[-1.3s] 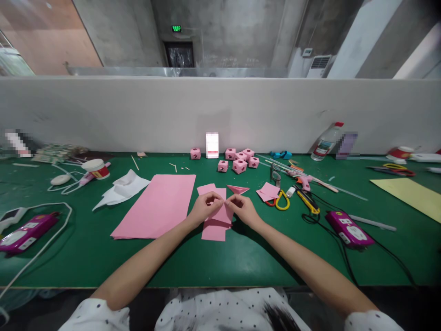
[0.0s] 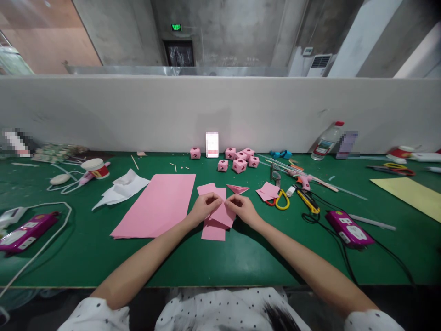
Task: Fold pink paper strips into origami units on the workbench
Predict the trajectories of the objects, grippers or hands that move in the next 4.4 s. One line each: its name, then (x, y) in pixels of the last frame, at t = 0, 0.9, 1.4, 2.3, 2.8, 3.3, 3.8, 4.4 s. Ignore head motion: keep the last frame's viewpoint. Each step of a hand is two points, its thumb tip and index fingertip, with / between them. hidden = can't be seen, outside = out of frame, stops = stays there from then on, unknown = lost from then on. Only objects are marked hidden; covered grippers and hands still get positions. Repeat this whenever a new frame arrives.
small pink paper square: (223, 214) (231, 203) (233, 206) (233, 209) (228, 209) stops
right hand: (225, 202)/(226, 205) (233, 193)/(233, 195) (233, 195)/(232, 197) (233, 193)/(234, 198) (231, 195)/(232, 199) (231, 195)/(232, 198) (231, 198)/(232, 200) (228, 201)/(231, 203)

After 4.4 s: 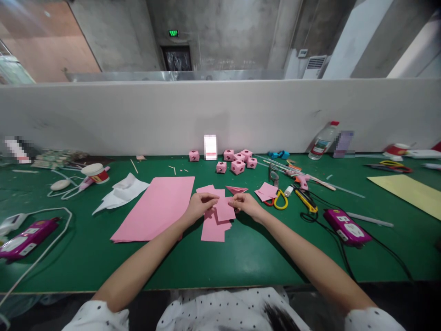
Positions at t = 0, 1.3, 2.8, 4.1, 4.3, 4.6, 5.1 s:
small pink paper square: (225, 210) (222, 206) (218, 202) (221, 204) (222, 206) (225, 209) (227, 211)
left hand: (219, 200)/(219, 198) (218, 197)/(215, 198) (214, 194)/(211, 195) (217, 197)/(216, 196) (219, 199)/(219, 197) (221, 202)/(221, 200) (222, 205)/(221, 202)

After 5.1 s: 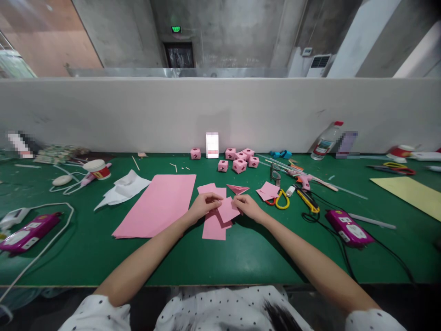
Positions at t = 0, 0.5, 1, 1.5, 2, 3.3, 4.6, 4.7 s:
right hand: (231, 200)/(237, 209) (231, 201)/(238, 209) (231, 201)/(237, 209) (231, 202)/(238, 211) (232, 203)/(239, 211) (228, 200)/(233, 208) (227, 206)/(225, 206) (230, 204)/(228, 204)

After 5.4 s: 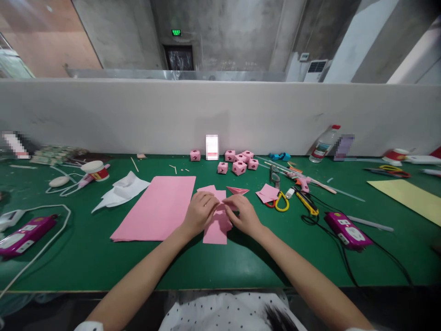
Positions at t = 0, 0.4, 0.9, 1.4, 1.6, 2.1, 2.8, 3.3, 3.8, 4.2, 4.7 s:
right hand: (228, 208)/(224, 202) (227, 207)/(223, 205) (229, 207)/(223, 207) (231, 203)/(226, 202) (226, 206)/(222, 206) (232, 203)/(225, 203) (227, 210)/(224, 208) (239, 198)/(238, 199) (226, 208)/(224, 206) (230, 203)/(229, 204) (232, 202)/(231, 195)

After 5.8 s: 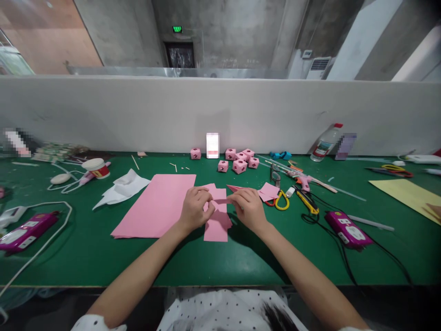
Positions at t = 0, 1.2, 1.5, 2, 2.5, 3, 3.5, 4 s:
left hand: (210, 202)/(213, 203) (216, 207)/(218, 208) (208, 199)/(211, 201) (215, 204)/(218, 203) (218, 205)/(220, 205) stops
right hand: (234, 200)/(227, 200) (227, 205)/(220, 206) (234, 199)/(229, 199) (226, 206)/(223, 204) (227, 206)/(222, 202) (227, 207)/(226, 206) (233, 202)/(232, 201) (237, 197)/(236, 198)

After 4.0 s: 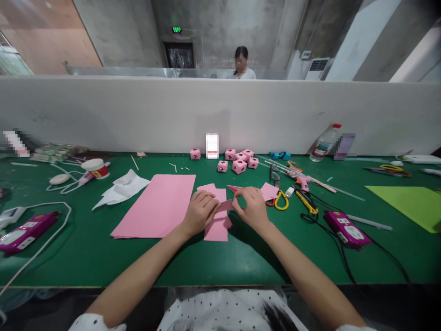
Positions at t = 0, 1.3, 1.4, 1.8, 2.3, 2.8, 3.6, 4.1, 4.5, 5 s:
small pink paper square: (223, 206) (221, 208) (219, 202) (219, 202) (221, 205) (218, 195) (218, 197) (218, 198) stops
left hand: (217, 206)/(219, 206) (215, 208)/(214, 210) (213, 206)/(213, 209) (215, 204)/(217, 201) (212, 201)/(213, 201) (213, 196)/(212, 195) (218, 203)/(211, 205) (218, 202)/(212, 206) (215, 203)/(213, 205) (216, 202)/(216, 204)
right hand: (236, 197)/(235, 198) (230, 204)/(225, 205) (234, 200)/(230, 201) (231, 202)/(227, 202) (232, 202)/(227, 200) (230, 203)/(225, 199) (228, 201)/(228, 195) (229, 199)/(229, 195) (234, 194)/(230, 193) (230, 203)/(225, 195)

